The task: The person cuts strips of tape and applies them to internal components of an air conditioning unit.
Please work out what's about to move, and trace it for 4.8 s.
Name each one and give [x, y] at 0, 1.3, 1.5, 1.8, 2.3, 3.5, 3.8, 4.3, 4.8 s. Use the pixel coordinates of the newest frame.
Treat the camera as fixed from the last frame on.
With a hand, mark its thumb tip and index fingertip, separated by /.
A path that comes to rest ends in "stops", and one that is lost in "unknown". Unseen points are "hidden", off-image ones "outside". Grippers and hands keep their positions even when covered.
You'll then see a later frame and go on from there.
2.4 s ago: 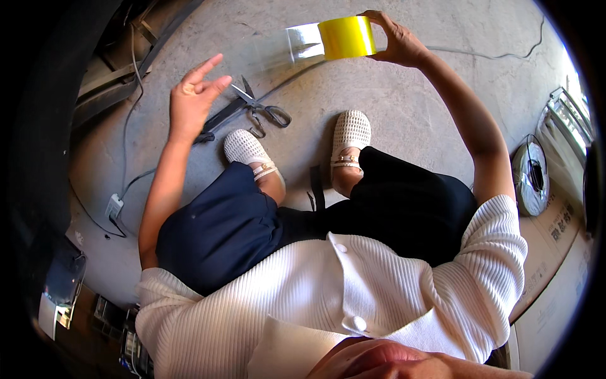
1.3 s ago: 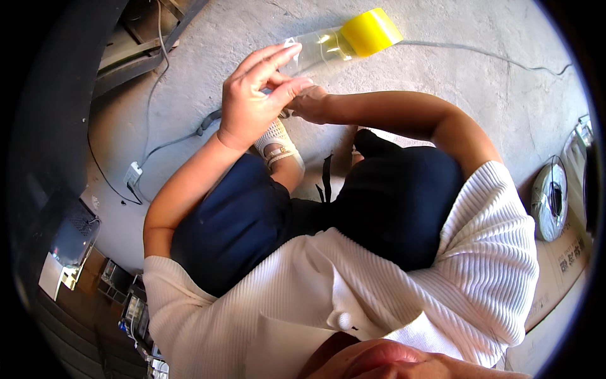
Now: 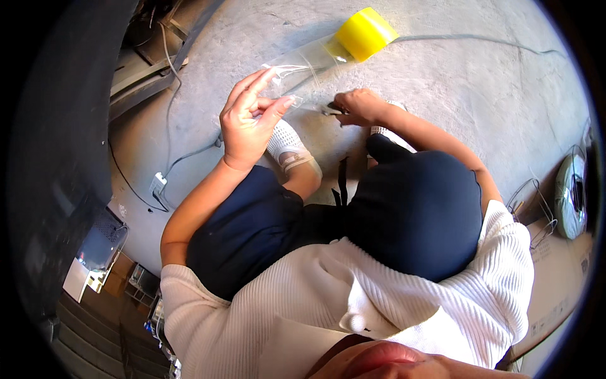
black-handled scissors: [329, 110] [368, 124] [368, 117] [356, 105] [349, 99] [351, 98] [350, 102] [336, 92] [321, 82]
clear tape strip: [297, 70] [308, 57] [310, 56] [305, 58] [297, 61] [293, 62] [292, 62] [286, 61] [281, 64]
left hand: [285, 101]/[272, 70] [298, 70]/[276, 39] [300, 69]/[278, 38] [301, 73]/[279, 41] [293, 77]/[272, 46] [288, 79]/[263, 47] [286, 78]/[263, 45] [285, 83]/[264, 50] [283, 85]/[261, 53]
right hand: [341, 118]/[343, 108] [372, 138]/[350, 142] [375, 116]/[347, 147] [358, 103]/[333, 138] [351, 100]/[338, 133] [354, 101]/[351, 132] [353, 105]/[351, 137] [343, 94]/[334, 131] [324, 83]/[320, 119]

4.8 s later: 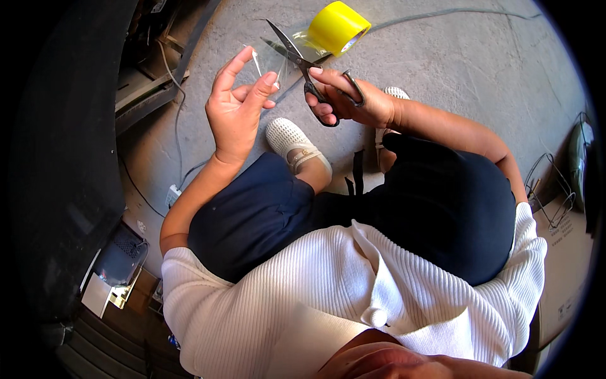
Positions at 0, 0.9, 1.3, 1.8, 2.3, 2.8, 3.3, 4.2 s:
black-handled scissors: [309, 69] [300, 58] [301, 53] [314, 92] [286, 46] stops
clear tape strip: [269, 59] [269, 61] [269, 58] [188, 61] [225, 39] outside outside outside
left hand: [273, 77]/[249, 52] [273, 82]/[248, 56] [272, 86]/[250, 58] [203, 82]/[174, 59] [158, 53]/[199, 25] [181, 13]/outside [163, 15]/[188, 15] [189, 0]/[188, 2]
right hand: [311, 70]/[315, 107] [305, 58]/[309, 95] [307, 50]/[308, 91] [325, 107]/[338, 97] [258, 61]/[260, 21] outside outside outside

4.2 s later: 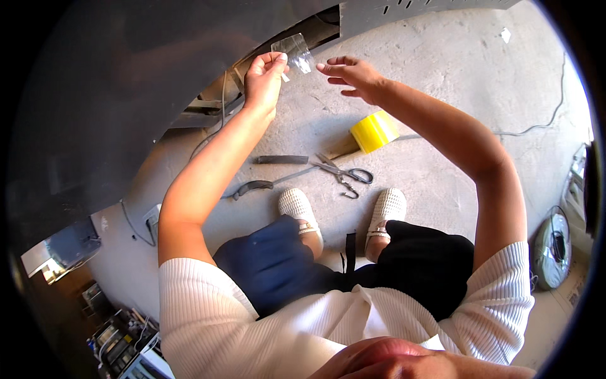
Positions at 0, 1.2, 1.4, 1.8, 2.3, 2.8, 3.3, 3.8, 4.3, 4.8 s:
clear tape strip: [294, 54] [316, 48] [312, 45] [310, 41] [293, 29] [309, 40] [296, 35] [289, 31] hidden hidden
left hand: [285, 56]/[281, 56] [269, 27]/[277, 25] [266, 25]/[274, 20] [263, 23]/[274, 18] [264, 24]/[275, 18] [264, 19]/[275, 12] [268, 20]/[280, 16] [284, 31]/[287, 34] [273, 35]/[274, 33] [273, 25]/[265, 6]
right hand: [314, 65]/[326, 64] [312, 50]/[312, 53] [309, 46]/[309, 51] [304, 36]/[303, 39] [296, 27]/[296, 29] [304, 38]/[302, 42] [300, 31]/[297, 35] [298, 25]/[294, 30] [288, 18]/[288, 18] [274, 16]/[277, 18]

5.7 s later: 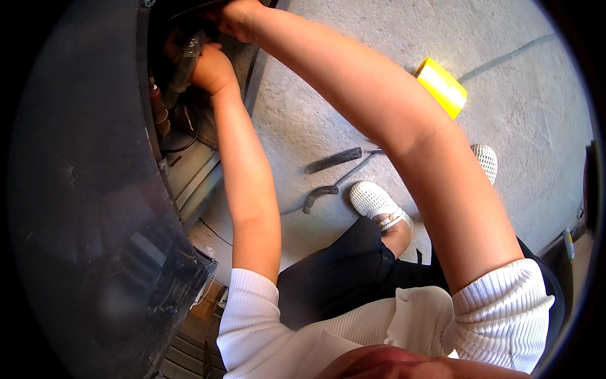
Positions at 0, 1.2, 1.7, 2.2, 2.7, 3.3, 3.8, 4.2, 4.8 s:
left hand: [198, 36]/[182, 27] [197, 30]/[182, 28] [201, 35]/[183, 29] [203, 33]/[185, 30] [205, 27]/[184, 27] [206, 29]/[184, 26] [207, 27]/[184, 26] [214, 21]/[191, 19] [205, 27]/[181, 28]
right hand: [206, 14]/[203, 21] [218, 5]/[218, 5] [224, 12]/[215, 9] [241, 11]/[238, 10] [211, 17]/[213, 19] [214, 18]/[214, 17] [225, 12]/[225, 7] [229, 8]/outside [216, 8]/[212, 3]

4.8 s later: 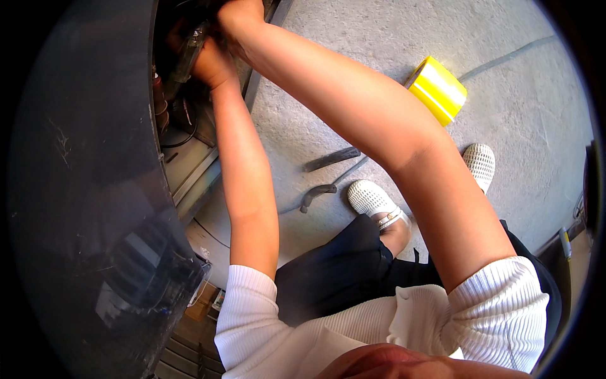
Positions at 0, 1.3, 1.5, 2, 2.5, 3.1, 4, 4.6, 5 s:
clear tape strip: hidden hidden hidden [275, 38] [297, 111] [295, 146] [311, 145] [300, 148] [297, 157]
left hand: [211, 19]/[186, 18] [224, 25]/[225, 19] [221, 23]/[220, 15] [228, 41]/[251, 32] [268, 116]/[271, 111] [267, 147]/[269, 139] [262, 162]/[285, 135] [275, 148]/[275, 139] [275, 152]/[275, 141]
right hand: [221, 2]/outside outside outside [291, 47]/[287, 55] [314, 113]/[317, 119] [294, 124]/[296, 127] [306, 114]/[305, 120] [298, 135]/[297, 119] [300, 145]/[295, 140]

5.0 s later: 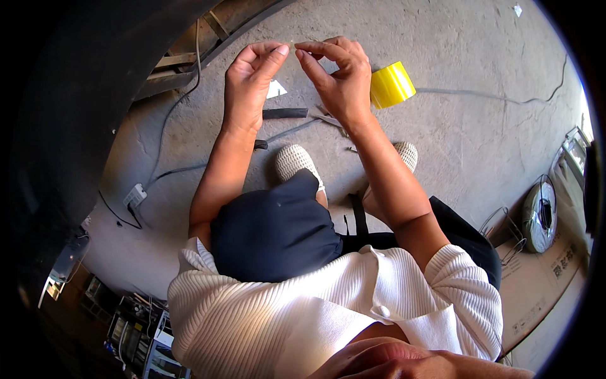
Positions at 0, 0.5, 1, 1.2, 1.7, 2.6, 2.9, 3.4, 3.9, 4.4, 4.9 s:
black-handled scissors: [331, 121] [331, 121] [331, 121] [331, 121] [331, 121] [331, 121] [331, 121] [331, 121] [347, 126] [346, 126] [351, 130]
clear tape strip: [294, 65] [301, 62] [300, 64] [307, 65] [298, 63] [288, 75] [296, 66] [310, 48] [302, 47] [294, 48] [298, 57]
left hand: [282, 51]/[281, 47] [294, 59]/[292, 54] [297, 62]/[296, 57] [295, 56]/[294, 54] [288, 54]/[285, 51] [274, 57]/[276, 53] [283, 62]/[282, 58] [294, 69]/[293, 55] [309, 65]/[295, 50] [308, 66]/[289, 46] [293, 64]/[288, 52]
right hand: [303, 57]/[302, 51] [306, 59]/[307, 54] [311, 58]/[314, 55] [330, 37]/[324, 46] [306, 58]/[307, 52] [331, 38]/[317, 48] [309, 53]/[302, 59] [329, 43]/[320, 51] [358, 147]/[363, 136] [360, 138]/[363, 131] [368, 137]/[369, 128]

